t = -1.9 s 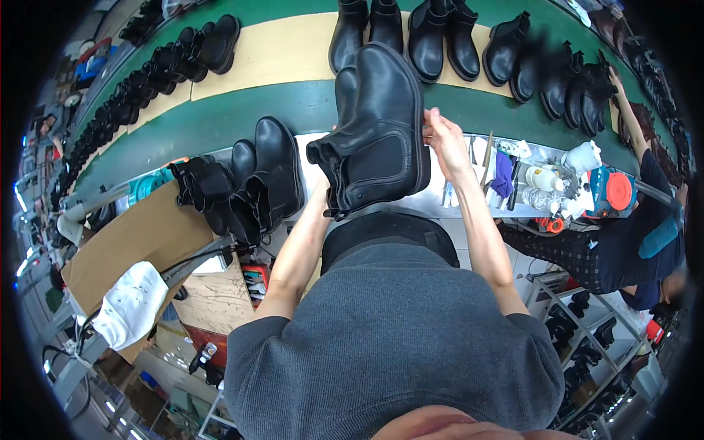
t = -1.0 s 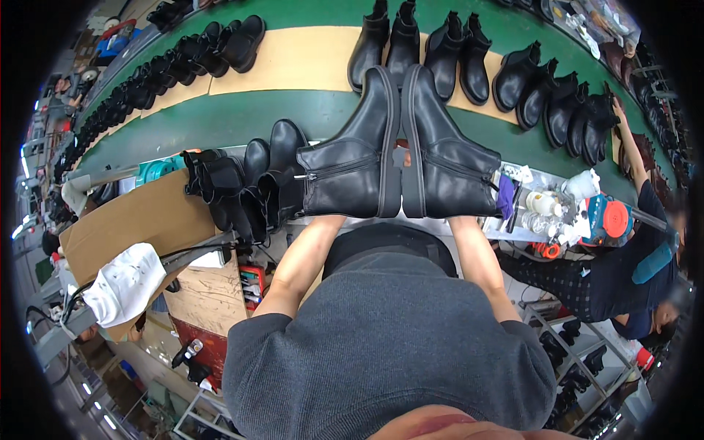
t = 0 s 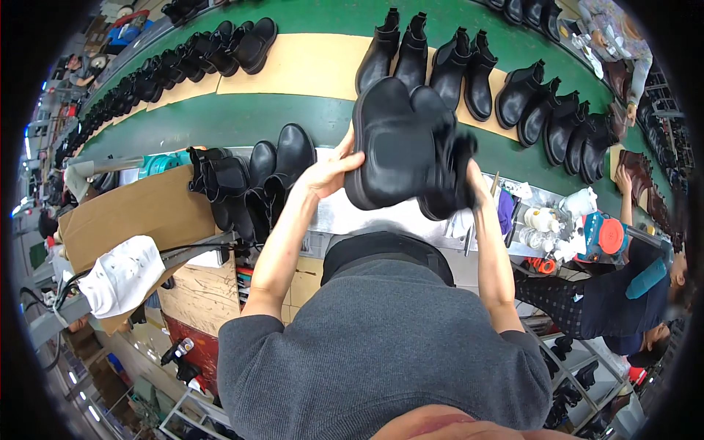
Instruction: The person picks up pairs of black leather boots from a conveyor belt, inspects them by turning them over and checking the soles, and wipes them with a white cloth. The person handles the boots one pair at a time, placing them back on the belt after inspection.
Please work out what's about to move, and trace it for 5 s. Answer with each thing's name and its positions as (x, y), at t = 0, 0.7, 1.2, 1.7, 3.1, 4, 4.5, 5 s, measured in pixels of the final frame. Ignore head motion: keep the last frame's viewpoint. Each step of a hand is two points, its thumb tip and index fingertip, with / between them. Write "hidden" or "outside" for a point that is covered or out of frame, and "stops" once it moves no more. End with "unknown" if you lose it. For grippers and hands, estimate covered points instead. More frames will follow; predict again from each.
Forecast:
black leather ankle boot: (391, 143) (385, 104) (360, 147) (355, 144) outside outside hidden hidden
black leather ankle boot: (443, 154) (427, 113) (416, 151) (405, 166) outside outside hidden hidden
black leather ankle boot: hidden hidden outside outside outside (363, 35) (378, 153) (403, 145)
black leather ankle boot: hidden hidden outside outside outside (388, 66) (403, 173) (411, 209)
left hand: (362, 156)/(361, 123) (358, 118)/(378, 126) (331, 140)/(364, 137) (342, 134)/(386, 127) (351, 50)/(332, 35) (290, 26)/(308, 28) (366, 151)/(348, 150) (359, 139)/(367, 132)
right hand: (458, 146)/(441, 147) (449, 119)/(428, 128) (444, 167)/(427, 149) (433, 177)/(424, 107) outside (403, 38)/(404, 35) (424, 166)/(428, 175) (437, 161)/(413, 163)

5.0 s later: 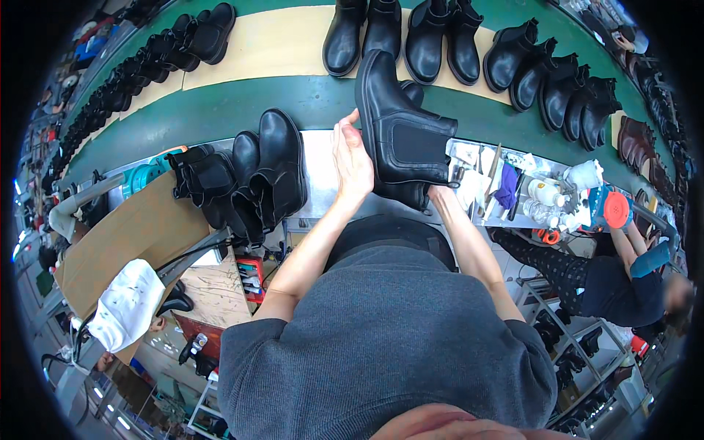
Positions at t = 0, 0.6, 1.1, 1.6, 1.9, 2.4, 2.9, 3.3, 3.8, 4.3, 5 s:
black leather ankle boot: (396, 126) (341, 129) (363, 116) (354, 142) (372, 131) (367, 73) (374, 79) (355, 151) (344, 138) (354, 164) (345, 164)
black leather ankle boot: (409, 189) (392, 132) (421, 125) (444, 140) (437, 121) (417, 71) (420, 80) (416, 149) (436, 134) (404, 165) (416, 166)
left hand: (345, 127)/(355, 114) (334, 112)/(383, 110) (334, 109)/(369, 109) (354, 133)/(373, 126) (350, 124)/(350, 106) (336, 93)/(366, 95) (341, 99)/(362, 106) (367, 194)/(335, 148) (319, 178)/(335, 168) (351, 224)/(341, 184) (355, 140)/(334, 106)
right hand: (435, 136)/(409, 139) (452, 112)/(424, 114) (445, 119)/(429, 120) (452, 123)/(426, 127) (454, 110)/(461, 117) (445, 86)/(425, 96) (449, 92)/(426, 106) (401, 198)/(440, 147) (469, 171)/(449, 160) (409, 213)/(423, 181) (401, 141)/(415, 123)

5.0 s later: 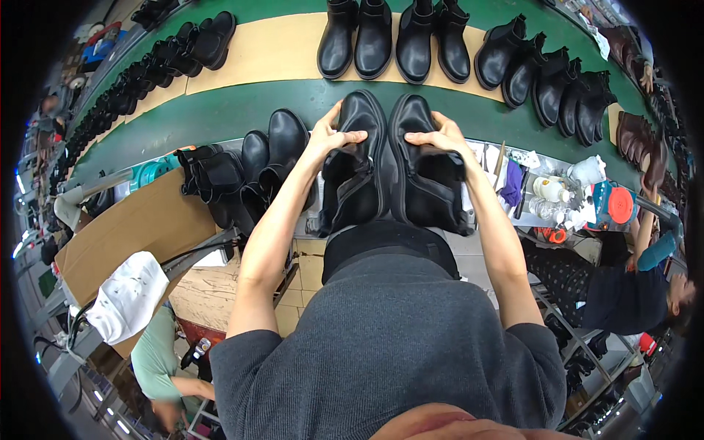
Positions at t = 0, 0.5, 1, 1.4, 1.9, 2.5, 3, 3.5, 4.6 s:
black leather ankle boot: (354, 159) (349, 191) (350, 149) (350, 145) (245, 27) (237, 19) stops
black leather ankle boot: (424, 163) (441, 199) (406, 159) (388, 155) (281, 25) (261, 16) stops
black leather ankle boot: (337, 38) (337, 38) (337, 38) (337, 38) (337, 38) (337, 38) (337, 38) (329, 14) (339, 1)
black leather ankle boot: (373, 40) (373, 40) (373, 40) (373, 40) (373, 40) (373, 40) (373, 40) (361, 13) (366, 2)
black leather ankle boot: (415, 42) (415, 42) (415, 42) (415, 42) (415, 42) (415, 42) (415, 42) (400, 17) (393, 17)
black leather ankle boot: (452, 42) (452, 42) (452, 42) (452, 42) (452, 42) (452, 42) (452, 42) (435, 16) (431, 16)
black leather ankle boot: (498, 53) (498, 53) (498, 53) (498, 53) (498, 53) (498, 53) (498, 53) (484, 20) (475, 21)
black leather ankle boot: (523, 71) (523, 71) (523, 71) (523, 71) (523, 71) (523, 71) (523, 71) (514, 63) (504, 57)
tan cardboard sheet: (433, 66) (433, 66) (433, 66) (433, 66) (433, 66) (395, 49) (395, 48) (380, 33) (396, 25)
left hand: (364, 136)/(344, 104) (358, 121)/(363, 118) (369, 119)/(345, 90) (367, 189)/(351, 185) (238, 49)/(225, 58) (274, 82)/(274, 92) (294, 68)/(291, 72) (288, 67)/(281, 67) outside
right hand: (409, 137)/(422, 121) (431, 135)/(407, 143) (399, 118)/(421, 114) (391, 149)/(395, 160) (393, 113)/(394, 107) (468, 93)/(462, 106) (466, 94)/(474, 89) (451, 62)/(466, 63) (439, 92)/(442, 84)

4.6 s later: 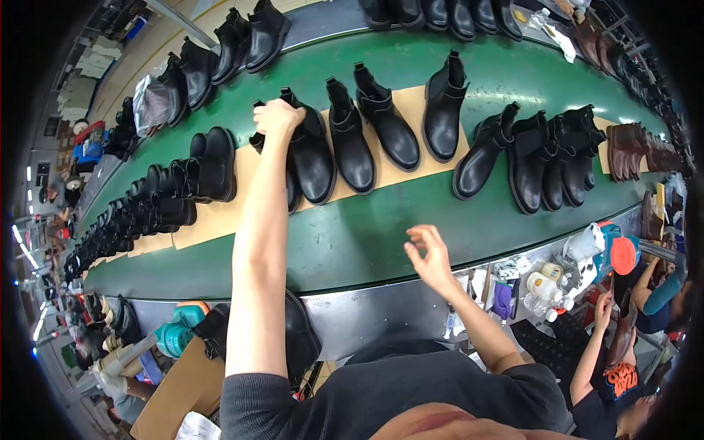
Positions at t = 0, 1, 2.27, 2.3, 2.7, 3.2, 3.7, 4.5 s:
black leather ankle boot: (280, 165) (335, 328) (338, 287) (337, 287) (338, 305) (328, 354) (352, 329) (333, 289)
black leather ankle boot: (310, 152) (384, 304) (371, 304) (369, 306) (391, 289) (428, 285) (419, 280) (384, 257)
left hand: (303, 110)/(269, 110) (365, 346)/(366, 343) (337, 291)/(376, 289) (339, 292)/(379, 290) (322, 304)/(355, 280) (358, 348)/(363, 328) (334, 328)/(329, 295) (312, 307)/(334, 288)
right hand: (410, 245)/(413, 233) (392, 280)/(398, 254) (432, 310)/(409, 294) (431, 313)/(407, 296) (415, 317)/(422, 280) (439, 294)/(423, 280) (425, 299)/(449, 271) (411, 281)/(400, 281)

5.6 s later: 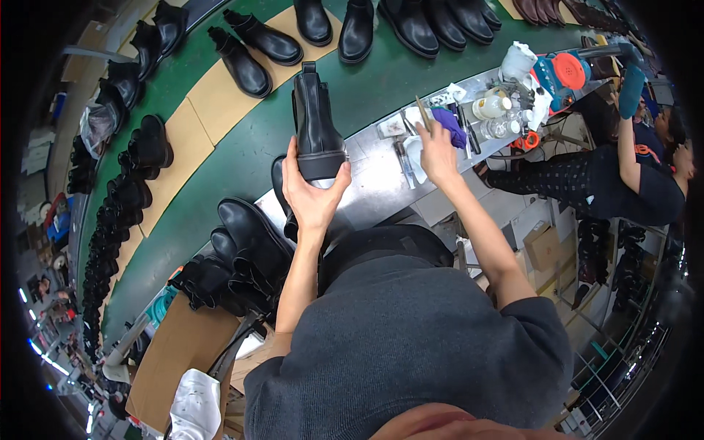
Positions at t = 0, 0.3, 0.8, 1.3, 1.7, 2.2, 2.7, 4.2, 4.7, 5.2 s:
black leather ankle boot: (316, 123) (318, 127) (321, 125) (318, 134) (313, 132) (315, 129) (312, 126) (288, 83) (295, 83) (298, 88)
stained white cloth: (415, 154) (422, 149) (417, 156) (376, 171) stops
white wiping cloth: (445, 96) (445, 96) (445, 96) (445, 96) (438, 109) (453, 120) (477, 113) (347, 109) (369, 125) (366, 121)
left hand: (345, 165)/(294, 140) (347, 171)/(297, 142) (343, 166)/(296, 138) (341, 173)/(293, 145) (336, 167)/(289, 141) (335, 162)/(289, 136) (331, 159)/(286, 138) (323, 152)/(301, 110) (327, 146)/(288, 102) (337, 146)/(284, 107)
right hand: (423, 142)/(419, 129) (448, 146)/(447, 140) (423, 154)/(424, 140) (415, 125)/(416, 125) (441, 105)/(442, 102) (449, 106)/(450, 111) (476, 107)/(477, 100) (326, 115)/(328, 115) (353, 115)/(346, 113) (341, 116)/(344, 107)

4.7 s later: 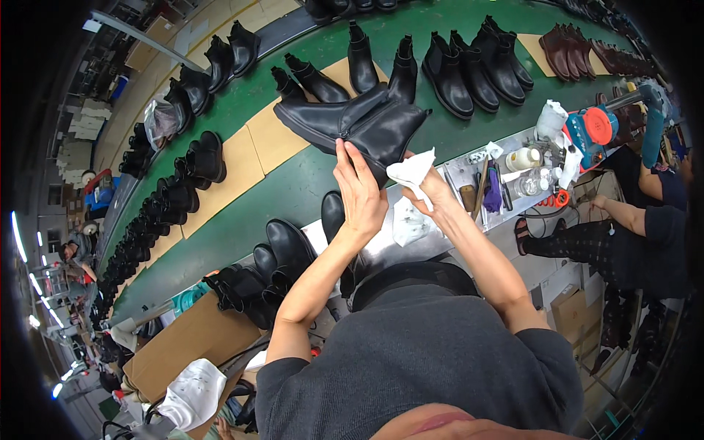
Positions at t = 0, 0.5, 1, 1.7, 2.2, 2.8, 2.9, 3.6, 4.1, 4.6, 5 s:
black leather ankle boot: (354, 126) (357, 131) (364, 136) (370, 141) (364, 139) (342, 124) (338, 121) (333, 123) (317, 124) (312, 117) (338, 120)
stained white cloth: (412, 222) (412, 222) (412, 222) (412, 222) (412, 222) (412, 222) (412, 222) (412, 222) (415, 213) (422, 209) (418, 215)
white wiping cloth: (412, 173) (408, 167) (400, 165) (394, 165) (402, 159) (377, 168) (373, 156) (463, 164) (412, 185) stops
left hand: (374, 186)/(348, 142) (383, 187)/(343, 146) (393, 191)/(337, 157) (395, 197)/(345, 163) (386, 198)/(338, 159) (374, 192)/(330, 146) (372, 191)/(338, 144) (372, 163)/(306, 149) (363, 155)/(296, 150) (357, 152)/(292, 137) (367, 163)/(315, 129)
right hand: (400, 162)/(394, 159) (389, 161)/(393, 154) (385, 169)/(390, 148) (378, 166)/(382, 143) (377, 156)/(379, 138) (371, 157)/(377, 144) (369, 150)/(378, 139) (482, 172)/(494, 158) (417, 229)/(406, 213) (438, 199)/(428, 186) (390, 122)/(384, 118)

